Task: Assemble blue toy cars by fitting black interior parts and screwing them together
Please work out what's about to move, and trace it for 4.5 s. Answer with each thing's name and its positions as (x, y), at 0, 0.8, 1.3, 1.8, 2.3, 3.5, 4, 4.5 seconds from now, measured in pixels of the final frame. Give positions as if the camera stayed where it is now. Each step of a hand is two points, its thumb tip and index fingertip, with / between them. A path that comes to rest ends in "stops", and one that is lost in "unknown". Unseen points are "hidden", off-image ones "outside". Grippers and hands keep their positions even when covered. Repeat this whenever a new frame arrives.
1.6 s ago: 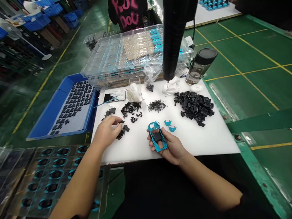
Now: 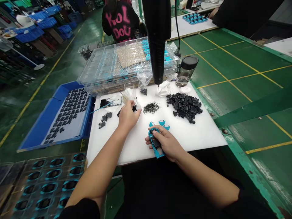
blue toy car body: (156, 143) (152, 142) (150, 143) (150, 143) (150, 142) (152, 141) stops
white glue bottle: (138, 106) (118, 114) (131, 125) (133, 125) (133, 126) (130, 126) (94, 127) (113, 93)
left hand: (139, 110)/(134, 104) (122, 114)/(119, 112) (138, 126)/(137, 123) (139, 127)/(138, 124) (140, 127)/(138, 124) (137, 127)/(136, 124) (118, 115)/(111, 108) (122, 93)/(118, 92)

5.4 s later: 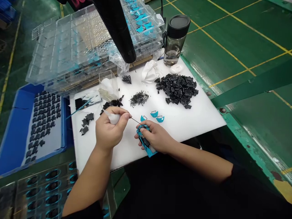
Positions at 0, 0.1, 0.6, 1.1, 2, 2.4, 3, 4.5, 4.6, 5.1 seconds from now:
blue toy car body: (146, 141) (146, 141) (146, 140) (147, 140) (148, 141) (149, 141) (149, 141) (150, 141) (150, 143) (155, 144)
white glue bottle: (113, 118) (108, 118) (108, 119) (106, 111) (103, 99) (122, 100) stops
thin pick stick: (135, 120) (134, 120) (130, 124) (123, 115) (111, 101) hidden hidden hidden hidden hidden
left hand: (127, 113)/(127, 114) (123, 112)/(123, 114) (122, 114)/(121, 115) unknown
right hand: (138, 130)/(137, 128) (138, 129)/(137, 128) (139, 128)/(138, 128) (140, 127)/(138, 128) (141, 127)/(139, 129) (140, 128)/(139, 129) (140, 129)/(139, 128) (145, 129)/(142, 126) (145, 129)/(142, 127) (147, 130)/(145, 128)

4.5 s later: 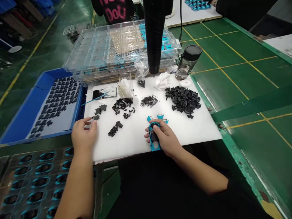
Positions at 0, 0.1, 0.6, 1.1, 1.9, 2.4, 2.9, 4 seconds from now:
blue toy car body: (154, 136) (154, 138) (158, 140) (155, 138) (155, 134) (158, 134) (159, 132) (155, 131)
thin blue brush: (94, 99) (94, 99) (94, 99) (94, 99) (94, 99) (93, 99) (87, 92) (82, 98)
left hand: (96, 122)/(92, 118) (95, 122)/(92, 118) (95, 122)/(92, 118) (103, 125)/(100, 120) (124, 118)/(124, 116) (80, 103)/(81, 105) (76, 91)/(75, 89) (70, 102)/(72, 97)
right hand: (153, 125)/(150, 123) (153, 125)/(150, 124) (154, 127)/(151, 125) (151, 123)/(150, 123) (151, 122)/(149, 120) (151, 128)/(154, 121) (157, 119)/(149, 120) (157, 117)/(145, 122)

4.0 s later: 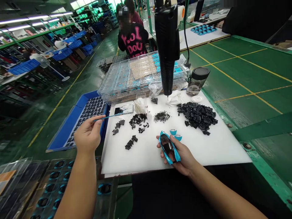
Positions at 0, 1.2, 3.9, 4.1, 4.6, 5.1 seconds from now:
blue toy car body: (168, 148) (165, 152) (166, 150) (167, 148) (171, 149) (188, 151)
thin blue brush: (109, 116) (134, 147) hidden (112, 112) (116, 118) (116, 118)
left hand: (102, 120)/(103, 116) (125, 147)/(123, 146) unknown
right hand: (170, 134)/(159, 138) (166, 136)/(154, 138) (166, 135)/(157, 137) (169, 134)/(158, 135) (173, 135)/(160, 136) (191, 136)/(175, 135)

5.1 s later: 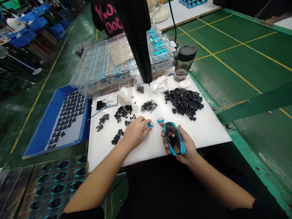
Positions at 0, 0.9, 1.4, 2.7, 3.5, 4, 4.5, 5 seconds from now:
blue toy car body: (174, 139) (154, 141) (154, 142) (154, 144) (154, 143) (155, 142) (153, 143) (153, 144)
small blue car hood piece: (151, 125) (142, 132) (143, 132) (144, 134) (145, 132) (149, 131) (147, 132) (147, 133)
small black plastic insert: hidden hidden hidden hidden hidden (121, 129) (149, 136) (149, 137)
left hand: (148, 126)/(149, 121) (145, 130)/(145, 130) (146, 129)/(148, 131) (148, 128)/(148, 132) (123, 129)/(124, 128) (126, 127)/(126, 127) (143, 140)/(149, 138) (142, 141)/(148, 130)
right hand: (176, 123)/(161, 124) (153, 126)/(144, 134) (153, 127)/(144, 134) (152, 128)/(144, 139) (153, 128)/(142, 133) (154, 128)/(143, 132) (152, 129)/(147, 140) (152, 129)/(144, 139)

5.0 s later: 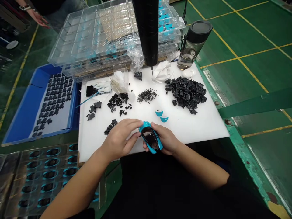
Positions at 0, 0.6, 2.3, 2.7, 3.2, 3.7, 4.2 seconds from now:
blue toy car body: (151, 137) (147, 144) (158, 134) (158, 132) (156, 129) stops
small blue car hood piece: (145, 126) (137, 135) hidden hidden hidden hidden hidden
black hanging electric screwdriver: (147, 30) (147, 30) (147, 30) outside hidden hidden (79, 54)
left hand: (138, 134)/(146, 123) (138, 147)/(140, 122) (136, 104)/(129, 82) unknown
right hand: (150, 121)/(140, 131) (147, 140)/(144, 130) (158, 130)/(155, 126) (159, 123)/(154, 125) (159, 120)/(152, 121) stops

